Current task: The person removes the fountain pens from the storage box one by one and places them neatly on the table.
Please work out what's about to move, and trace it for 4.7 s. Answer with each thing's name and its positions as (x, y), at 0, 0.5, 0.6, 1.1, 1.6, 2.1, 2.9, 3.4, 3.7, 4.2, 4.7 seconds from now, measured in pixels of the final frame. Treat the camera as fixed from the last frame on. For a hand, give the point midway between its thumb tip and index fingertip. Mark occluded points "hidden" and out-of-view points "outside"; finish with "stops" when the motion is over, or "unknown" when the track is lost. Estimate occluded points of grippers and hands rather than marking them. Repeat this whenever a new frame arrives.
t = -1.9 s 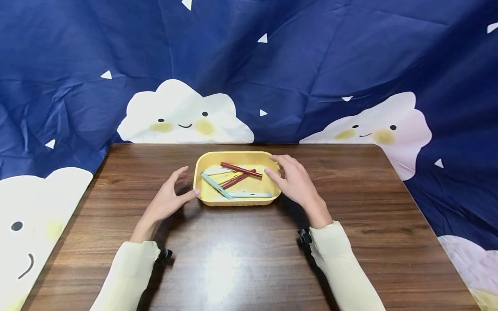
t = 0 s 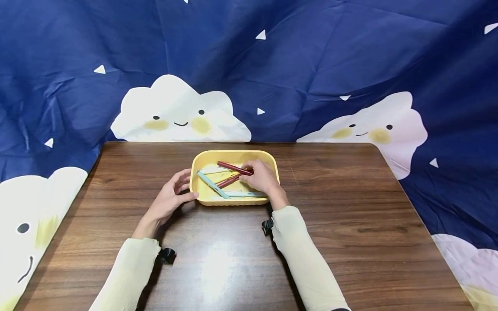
dark red fountain pen: (238, 169) (237, 169) (237, 169) (237, 167) (241, 164) (246, 162) (263, 158) (276, 157) (283, 157) (293, 157) (302, 157)
right hand: (246, 173) (251, 172) (250, 172) (252, 170) (258, 167) (263, 165) (280, 161) (292, 159) (299, 159) (308, 160) (316, 159)

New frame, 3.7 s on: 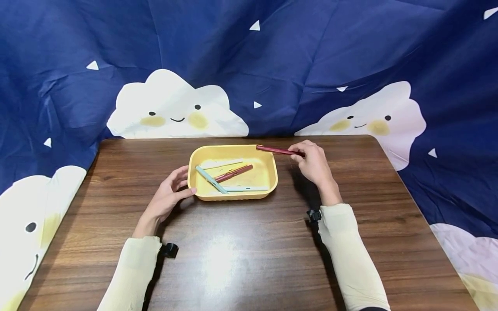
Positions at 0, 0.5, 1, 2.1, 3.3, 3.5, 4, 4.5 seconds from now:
dark red fountain pen: (279, 151) (289, 151) (300, 151) (299, 158) (298, 156) (297, 157) (292, 154) (292, 154)
right hand: (297, 153) (306, 153) (314, 153) (312, 159) (313, 155) (311, 153) (303, 149) (294, 147)

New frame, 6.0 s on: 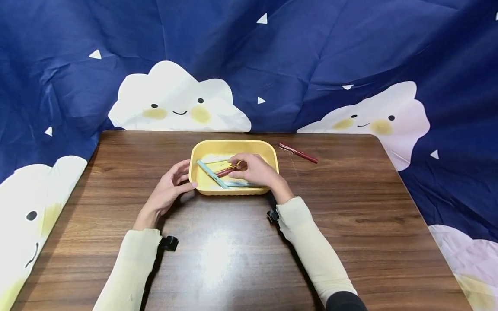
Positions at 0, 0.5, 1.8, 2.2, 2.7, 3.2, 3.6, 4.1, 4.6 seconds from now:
mint green fountain pen: (212, 174) (212, 174) (223, 168) (232, 163) (242, 156) (251, 157) (261, 157) (275, 154) (285, 154)
right hand: (235, 170) (223, 182) (239, 169) (247, 165) (257, 159) (267, 160) (275, 159) (287, 158) (298, 158)

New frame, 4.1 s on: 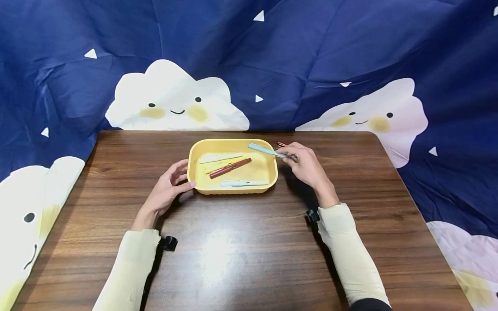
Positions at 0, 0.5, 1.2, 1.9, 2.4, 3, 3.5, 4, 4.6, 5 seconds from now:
mint green fountain pen: (273, 153) (284, 152) (297, 149) (295, 152) (296, 155) stops
right hand: (286, 156) (296, 156) (309, 154) (308, 155) (309, 157) (312, 158) (315, 156) (315, 154) (303, 148) (294, 148)

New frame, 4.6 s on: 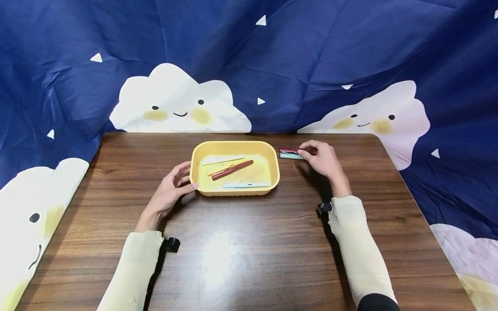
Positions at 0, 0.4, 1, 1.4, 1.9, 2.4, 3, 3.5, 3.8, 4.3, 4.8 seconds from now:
pale blue fountain pen: (247, 185) (247, 185) (247, 185) (247, 185) (239, 185) (237, 186) (235, 180) (235, 173) (237, 170) (242, 167) (246, 163)
right hand: (305, 150) (295, 150) (262, 161) (248, 176) (248, 186) (248, 185) (243, 180) (242, 174) (246, 171) (250, 168) (254, 165)

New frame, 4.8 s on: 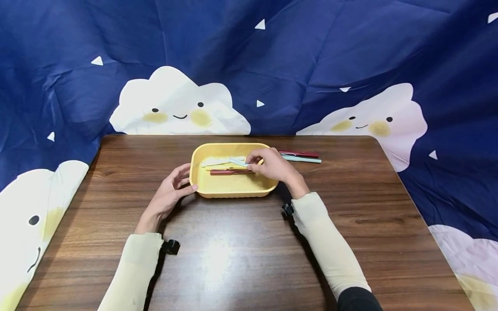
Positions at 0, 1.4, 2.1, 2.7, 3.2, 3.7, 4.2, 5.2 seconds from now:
pale blue fountain pen: (246, 164) (264, 162) (280, 162) (290, 160) stops
right hand: (253, 166) (274, 164) (288, 164) (298, 162) (303, 164) (303, 163) (303, 163) (295, 156)

